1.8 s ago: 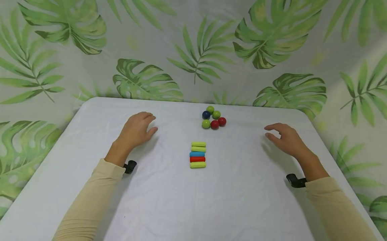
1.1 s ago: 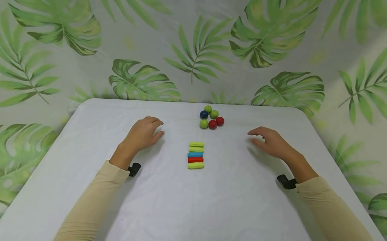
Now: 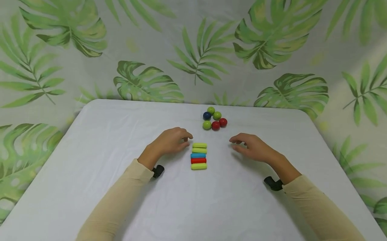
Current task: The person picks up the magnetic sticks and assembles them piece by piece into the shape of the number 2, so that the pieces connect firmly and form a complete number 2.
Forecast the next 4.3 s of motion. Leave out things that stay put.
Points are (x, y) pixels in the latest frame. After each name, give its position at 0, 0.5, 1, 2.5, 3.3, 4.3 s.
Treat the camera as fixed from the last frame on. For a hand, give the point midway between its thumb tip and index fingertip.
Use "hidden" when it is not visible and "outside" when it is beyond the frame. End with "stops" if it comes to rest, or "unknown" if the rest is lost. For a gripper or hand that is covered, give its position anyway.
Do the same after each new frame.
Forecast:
yellow-green magnetic stick: (200, 145) (200, 145) (201, 145) (198, 132) stops
left hand: (193, 142) (198, 142) (201, 145) (201, 132) stops
right hand: (234, 145) (229, 146) (224, 143) (235, 137) (235, 124) (212, 122)

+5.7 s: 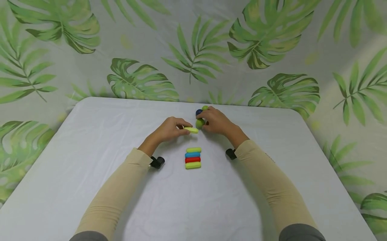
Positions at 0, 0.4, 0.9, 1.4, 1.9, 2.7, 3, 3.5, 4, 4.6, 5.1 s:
yellow-green magnetic stick: (191, 129) (192, 128) (193, 129) (193, 129) (195, 128) (196, 127) (195, 128) (196, 127) (198, 127) (200, 129) (203, 130)
green magnetic ball: (200, 123) (209, 120) (213, 120) (223, 120) (232, 125) (238, 127) (236, 127) (233, 127) (229, 129) (223, 130) (220, 130)
left hand: (193, 130) (194, 129) (195, 130) (195, 129) (197, 129) (198, 128) (198, 129) (198, 129) (200, 129) (202, 130) (205, 131)
right hand: (202, 122) (209, 122) (213, 120) (224, 121) (233, 126) (239, 128) (237, 128) (234, 128) (229, 129) (224, 131) (221, 131)

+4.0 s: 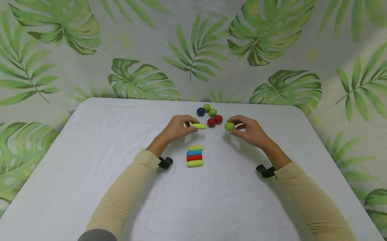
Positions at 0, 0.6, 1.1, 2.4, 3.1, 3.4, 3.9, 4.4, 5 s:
yellow-green magnetic stick: (199, 126) (201, 127) (203, 128) (205, 127) (203, 126) (204, 127) (207, 136) (206, 140) (209, 139)
green magnetic ball: (230, 127) (224, 128) (221, 128) (217, 127) (215, 127) (216, 129) (218, 136) stops
left hand: (201, 127) (203, 128) (206, 129) (207, 128) (205, 127) (206, 128) (209, 136) (207, 140) (207, 137)
right hand: (230, 127) (225, 129) (222, 129) (218, 128) (215, 128) (215, 129) (216, 138) stops

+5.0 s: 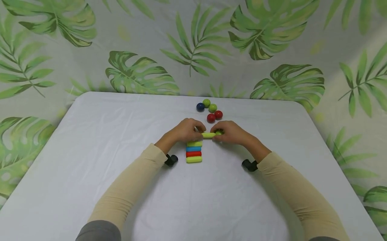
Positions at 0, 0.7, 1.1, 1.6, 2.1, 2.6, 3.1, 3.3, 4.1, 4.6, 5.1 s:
yellow-green magnetic stick: (209, 135) (212, 136) (213, 135) (214, 136) (215, 137) (214, 136) (214, 137) (214, 137) (215, 136) stops
green magnetic ball: (219, 134) (223, 134) (224, 134) (224, 134) (226, 134) stops
green magnetic ball: (206, 103) (206, 103) (206, 103) (206, 103) (208, 105) (208, 107) (208, 101) (208, 100) (209, 106) (193, 124) (192, 128)
left hand: (206, 133) (199, 107) (204, 105) (208, 105) (210, 104) (210, 106) (211, 102) (212, 101) (213, 106) (198, 124) (196, 129)
right hand: (215, 136) (219, 136) (220, 136) (221, 136) stops

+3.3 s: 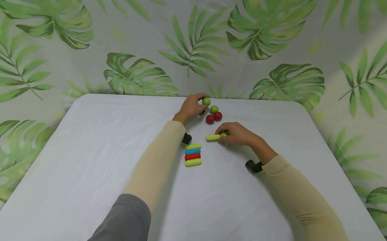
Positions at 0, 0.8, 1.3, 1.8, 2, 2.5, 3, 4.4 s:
green magnetic ball: (206, 101) (207, 107) (191, 125) (190, 130) (192, 133) (195, 134) stops
left hand: (210, 102) (211, 107) (196, 126) (194, 130) (195, 133) (200, 134) (202, 134) (204, 135)

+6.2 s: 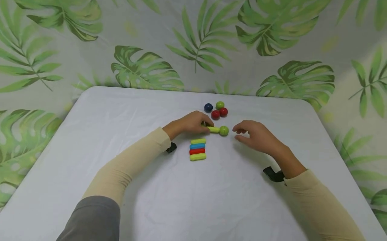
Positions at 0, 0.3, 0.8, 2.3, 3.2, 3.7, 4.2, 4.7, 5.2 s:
yellow-green magnetic stick: (198, 141) (198, 141) (198, 140) (216, 146) (239, 143) (236, 143) (235, 145) (233, 143) (229, 143)
right hand: (236, 135) (220, 144) (209, 145) (219, 146) (241, 142) (237, 140) (236, 142) (234, 140) (230, 139)

